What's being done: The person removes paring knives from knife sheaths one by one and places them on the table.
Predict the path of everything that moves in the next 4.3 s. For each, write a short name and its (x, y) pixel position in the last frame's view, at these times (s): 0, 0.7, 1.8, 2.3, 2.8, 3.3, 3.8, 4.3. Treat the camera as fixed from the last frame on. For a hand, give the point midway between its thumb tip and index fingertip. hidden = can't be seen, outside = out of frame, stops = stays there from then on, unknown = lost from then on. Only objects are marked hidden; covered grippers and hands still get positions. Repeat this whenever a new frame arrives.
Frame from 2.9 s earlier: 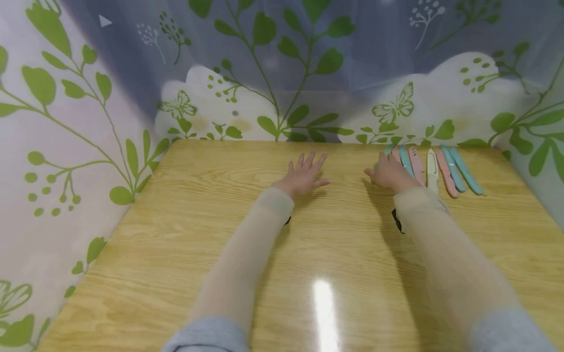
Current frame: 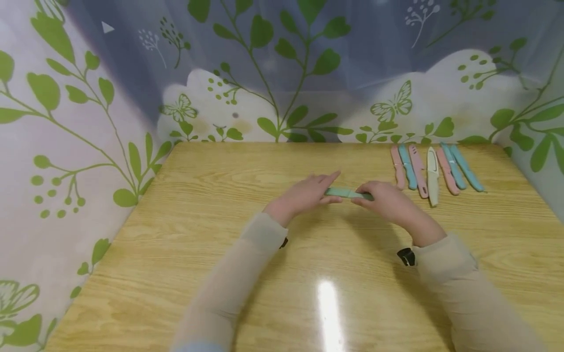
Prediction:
green-handled paring knife: (360, 196) (353, 205) (356, 204) stops
green knife sheath: (338, 193) (336, 204) stops
left hand: (339, 186) (337, 206) stops

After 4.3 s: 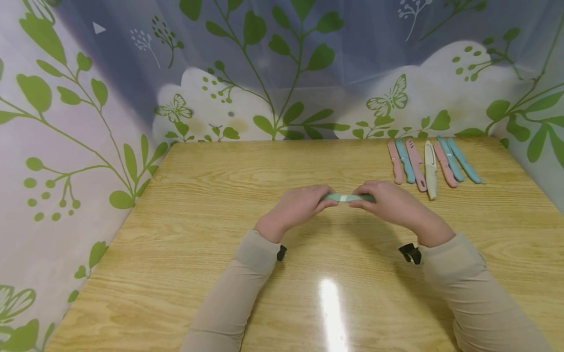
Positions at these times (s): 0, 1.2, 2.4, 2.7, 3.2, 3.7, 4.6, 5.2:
green knife sheath: (331, 198) (330, 196) (329, 196) (329, 196) (328, 195) (328, 196) (325, 194) (320, 191)
left hand: (333, 201) (331, 199) (330, 199) (330, 199) (329, 198) (329, 199) (326, 197) (321, 194)
right hand: (348, 202) (351, 201) (354, 200) (356, 200) (356, 199) (358, 200) (358, 198) (362, 195)

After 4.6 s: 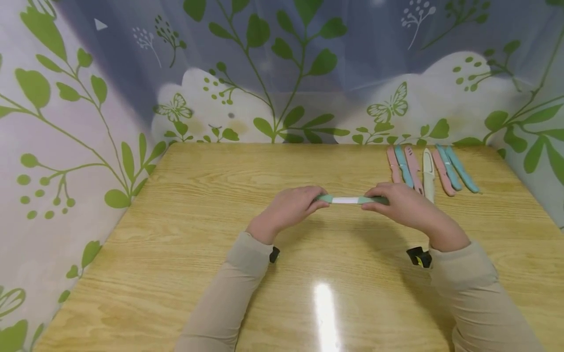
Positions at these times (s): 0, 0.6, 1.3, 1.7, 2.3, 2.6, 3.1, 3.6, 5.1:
green-handled paring knife: (361, 200) (364, 198) (360, 191) (333, 164) (292, 170) (291, 173) (288, 177) stops
green knife sheath: (324, 198) (319, 195) (310, 189) (291, 174) (272, 165) (269, 169) (268, 171) (269, 170) hidden
left hand: (325, 201) (321, 198) (311, 190) (290, 176) (273, 171) (269, 174) stops
right hand: (357, 203) (361, 200) (357, 193) (330, 172) (292, 176) (291, 177) (290, 178) (291, 178) (354, 164)

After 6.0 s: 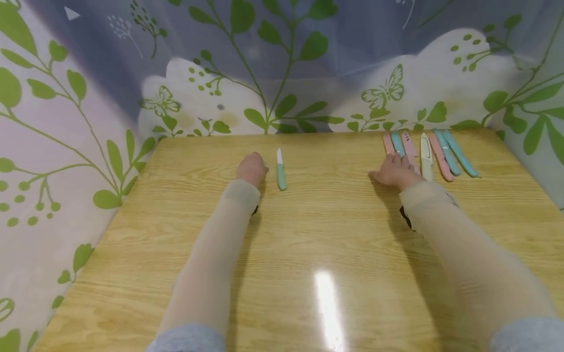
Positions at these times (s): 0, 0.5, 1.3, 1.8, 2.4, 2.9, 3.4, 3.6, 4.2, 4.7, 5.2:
pink-handled paring knife: hidden hidden (387, 158) (393, 150) (375, 158) (356, 175) (346, 193) (345, 197) stops
pink knife sheath: (388, 144) (383, 143) (374, 147) (376, 141) (354, 151) (330, 170) (321, 194) (323, 198) (328, 197) stops
left hand: (264, 168) (263, 166) (263, 167) (257, 158) (271, 150) (298, 160) (322, 178) (329, 184) (334, 197) (335, 201) (329, 206)
right hand: (375, 164) (383, 161) (378, 161) (384, 153) (366, 159) (347, 177) (339, 195) stops

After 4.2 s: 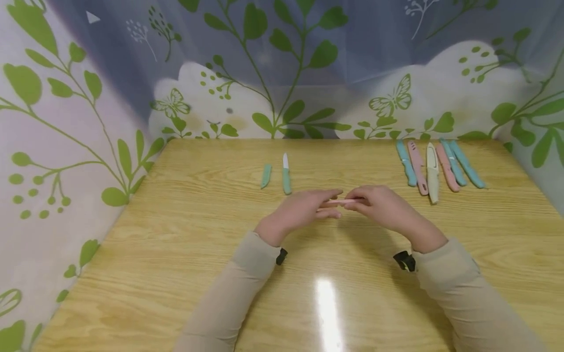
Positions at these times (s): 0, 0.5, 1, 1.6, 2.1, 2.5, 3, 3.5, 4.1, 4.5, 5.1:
left hand: (339, 202) (340, 206) (334, 211) (333, 211) (334, 212) (332, 212) (333, 209) (334, 211) stops

